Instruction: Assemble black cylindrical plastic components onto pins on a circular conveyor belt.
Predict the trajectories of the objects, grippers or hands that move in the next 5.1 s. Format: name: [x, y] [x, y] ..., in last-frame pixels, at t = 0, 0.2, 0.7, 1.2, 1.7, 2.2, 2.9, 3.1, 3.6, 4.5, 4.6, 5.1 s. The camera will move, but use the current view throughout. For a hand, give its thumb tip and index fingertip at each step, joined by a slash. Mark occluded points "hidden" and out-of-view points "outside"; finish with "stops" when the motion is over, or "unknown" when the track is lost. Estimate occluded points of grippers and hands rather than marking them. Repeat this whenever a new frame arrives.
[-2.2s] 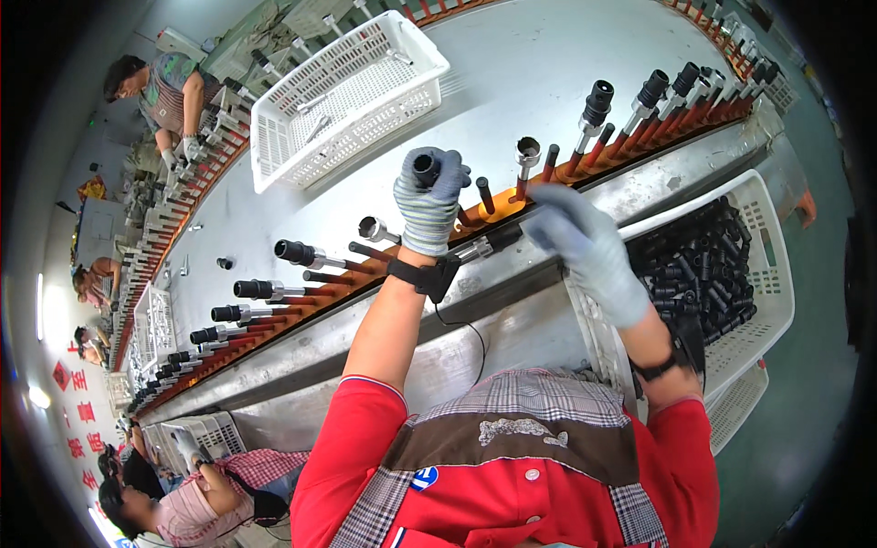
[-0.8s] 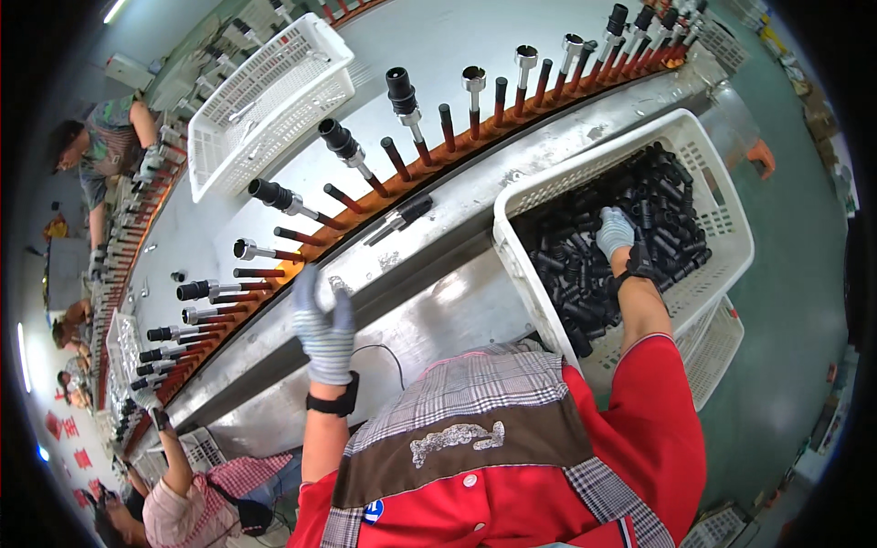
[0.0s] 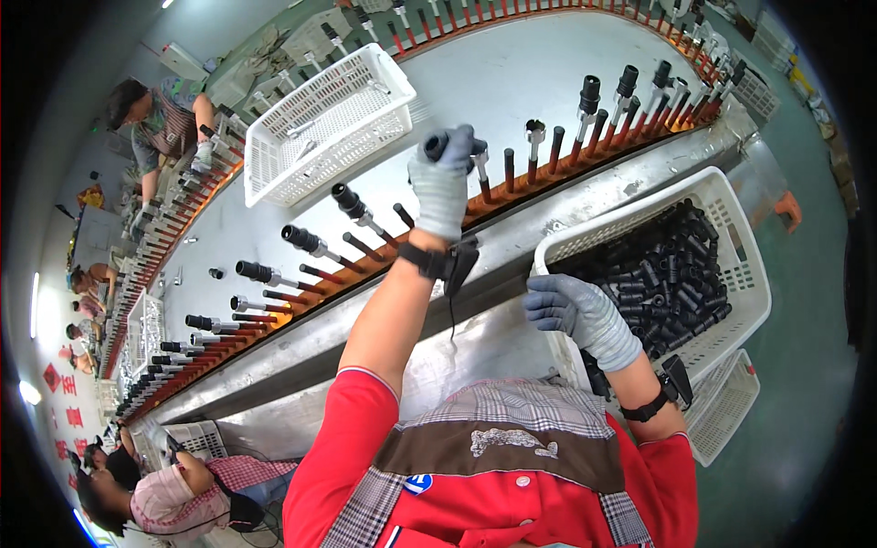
black cylindrical plastic component: [436, 145] [420, 127] [310, 216] [259, 284] [233, 304] [233, 304] [233, 304] [233, 304] [233, 304] hidden hidden hidden
black cylindrical plastic component: hidden hidden hidden hidden hidden hidden [404, 181] [378, 183] [362, 309] [221, 299] [216, 306] [196, 320]
left hand: [477, 136]/[476, 146] [450, 118]/[453, 135] [382, 190]/[379, 181] [316, 242]/[317, 232] [352, 324]/[323, 306] [518, 312]/[520, 294] [382, 165]/[397, 168] [355, 163]/[367, 164] [342, 285]/[357, 280] [227, 289]/[229, 288] [223, 295]/[224, 296] [205, 320]/[204, 319]
right hand: [556, 273]/[533, 284] [563, 272]/[539, 278] [334, 211]/[336, 193] [287, 264]/[282, 247] [607, 309]/[616, 298] [592, 315]/[595, 301] [518, 291]/[499, 295] [509, 285]/[493, 287] [368, 318]/[374, 287] [283, 331]/[285, 322] [262, 330]/[264, 320] [178, 351]/[181, 345]

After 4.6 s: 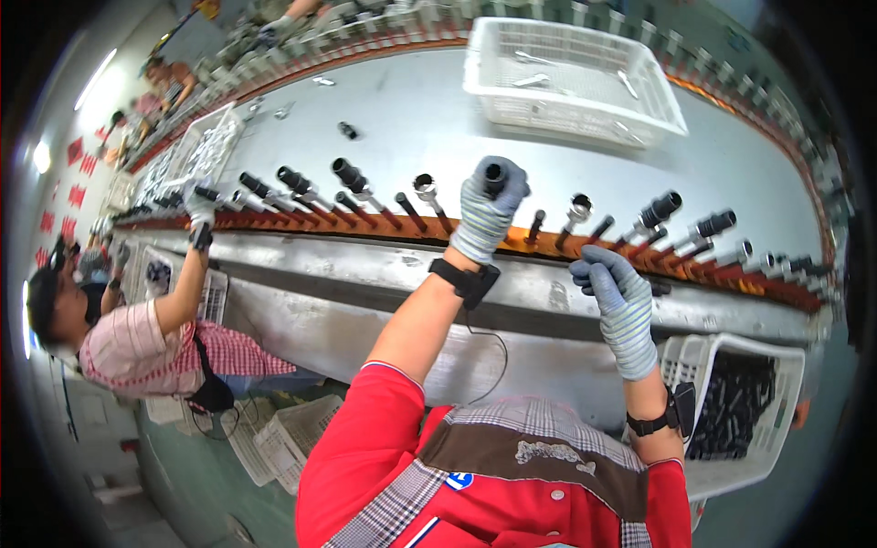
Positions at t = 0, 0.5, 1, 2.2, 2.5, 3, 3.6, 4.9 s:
black cylindrical plastic component: [493, 175] [400, 162] [335, 158] hidden hidden hidden hidden hidden
black cylindrical plastic component: hidden hidden hidden [774, 365] [819, 271] [806, 242] hidden [621, 236]
left hand: [527, 173]/[522, 174] [390, 168]/[388, 166] [363, 166]/[337, 159] [738, 370]/[742, 347] [785, 247]/[781, 245] [769, 224]/[761, 227] [685, 195]/[682, 192] [711, 348]/[731, 332]
right hand: [594, 265]/[585, 250] [358, 184]/[367, 180] [726, 336]/[733, 319] [721, 375]/[747, 338] [738, 370]/[743, 348] [760, 341]/[757, 328] [671, 185]/[674, 181] [689, 407]/[693, 405]

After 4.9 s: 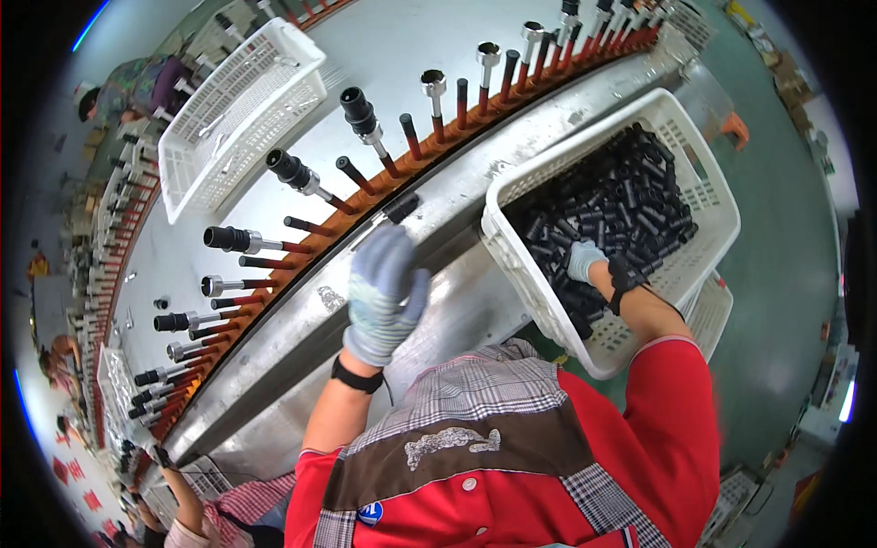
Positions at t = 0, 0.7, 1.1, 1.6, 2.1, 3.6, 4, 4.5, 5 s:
black cylindrical plastic component: hidden [538, 207] [357, 287] [202, 366] [148, 318] [128, 416] stops
black cylindrical plastic component: hidden hidden [452, 341] [400, 301] [402, 293] [416, 317] [342, 319] [179, 316] [164, 322]
black cylindrical plastic component: hidden hidden [469, 285] [405, 287] [412, 293] stops
left hand: [417, 271]/[410, 241] [552, 212]/[556, 215] [440, 391]/[441, 380] [272, 297]/[266, 279] [208, 248]/[208, 251] [233, 381]/[204, 380] [382, 359]/[380, 331] [228, 251]/[220, 252] [197, 279]/[202, 273]
right hand: [573, 263]/[579, 254] [560, 209]/[565, 188] [468, 291]/[471, 276] [403, 291]/[411, 282] [418, 292]/[420, 273] [441, 308]/[457, 294] [404, 332]/[405, 326] [365, 339]/[373, 311] [182, 310]/[184, 286]

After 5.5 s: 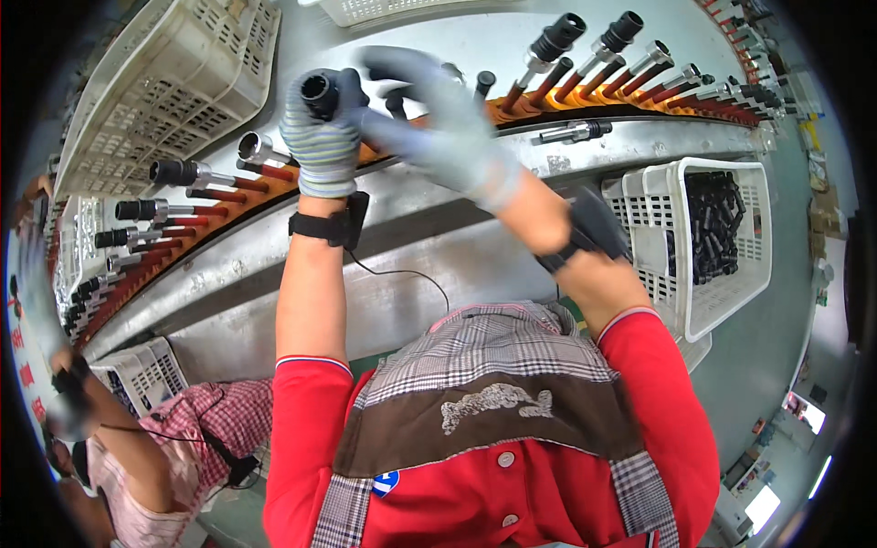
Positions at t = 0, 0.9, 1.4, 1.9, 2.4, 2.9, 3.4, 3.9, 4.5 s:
black cylindrical plastic component: [319, 93] [234, 171] [234, 171] hidden hidden hidden hidden hidden hidden
black cylindrical plastic component: [541, 204] [588, 193] [627, 41] [444, 40] [222, 132] [355, 76] [355, 76] [355, 76] hidden
black cylindrical plastic component: hidden hidden hidden hidden hidden hidden [715, 180] [663, 35] [560, 31]
left hand: [344, 80]/[334, 79] [618, 211]/[633, 183] [662, 54]/[652, 51] [524, 55]/[512, 56] [247, 106]/[241, 106] [527, 198]/[532, 165] [726, 198]/[710, 167] [683, 45]/[674, 45] [562, 55]/[550, 39]
right hand: [364, 112]/[370, 65] [635, 220]/[610, 211] [699, 172]/[676, 160] [511, 42]/[512, 40] [284, 178]/[280, 123] [682, 228]/[683, 231] [720, 198]/[729, 162] [713, 195]/[707, 172] [553, 3]/[549, 10]

